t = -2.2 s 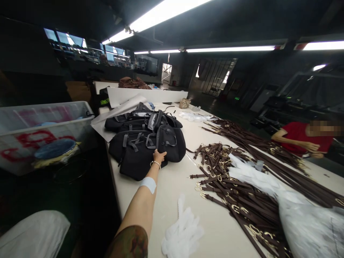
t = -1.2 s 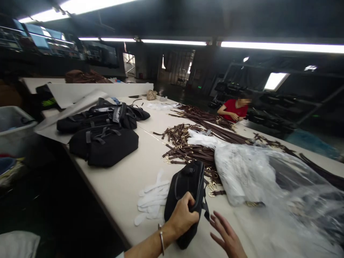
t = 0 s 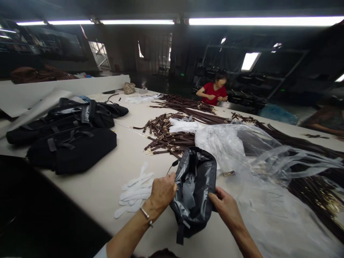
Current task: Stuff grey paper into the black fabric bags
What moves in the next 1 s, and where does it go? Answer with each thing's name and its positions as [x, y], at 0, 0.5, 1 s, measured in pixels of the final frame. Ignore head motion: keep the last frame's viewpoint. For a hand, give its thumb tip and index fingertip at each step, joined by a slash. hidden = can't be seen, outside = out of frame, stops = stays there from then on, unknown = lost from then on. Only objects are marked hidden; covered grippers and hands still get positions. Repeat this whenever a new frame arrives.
black fabric bag: [193, 192] [201, 174] [203, 193]
left hand: [172, 182]/[174, 180] [188, 202]/[185, 188] [140, 213]/[140, 184]

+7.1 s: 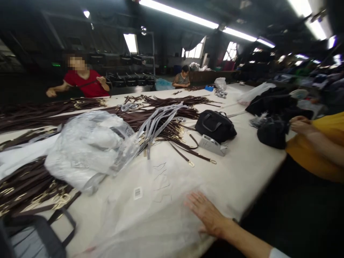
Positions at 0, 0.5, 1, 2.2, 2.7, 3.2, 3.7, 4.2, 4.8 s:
clear plastic bag with label: [156, 208] [152, 212] [159, 206] [143, 202] [145, 198] [175, 187] [180, 176] [187, 173] [193, 171]
right hand: [197, 229]/[184, 204] [202, 249]/[185, 224] [207, 177]/[206, 181] [158, 214]/[151, 199] [148, 219]/[149, 198] [191, 193]/[187, 192] [181, 186]/[181, 173] unknown

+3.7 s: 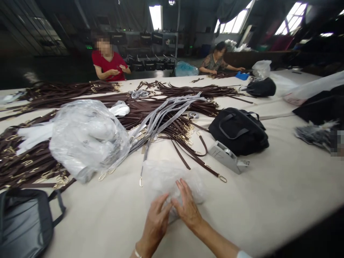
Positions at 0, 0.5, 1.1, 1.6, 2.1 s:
clear plastic bag with label: [175, 188] [185, 187] [194, 185] [201, 172] [207, 153]
grey tape dispenser: [228, 158] [228, 158] [225, 157] [255, 171] [230, 173]
left hand: [166, 209]/[170, 199] [186, 191]/[186, 179] [205, 197]/[204, 177] [206, 177]/[209, 171] [208, 162]/[216, 149]

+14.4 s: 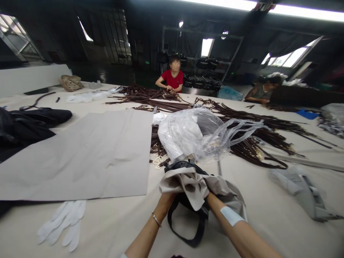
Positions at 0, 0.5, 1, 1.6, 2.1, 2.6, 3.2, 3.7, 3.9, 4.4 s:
black fabric bag: hidden [190, 219] [187, 232] [190, 232] [192, 232] [191, 228] [198, 226] [196, 228] [190, 230] [204, 218]
grey paper sheet: hidden hidden [213, 215] [212, 225] [197, 226] [187, 222] [195, 222] [203, 229] [179, 225] hidden

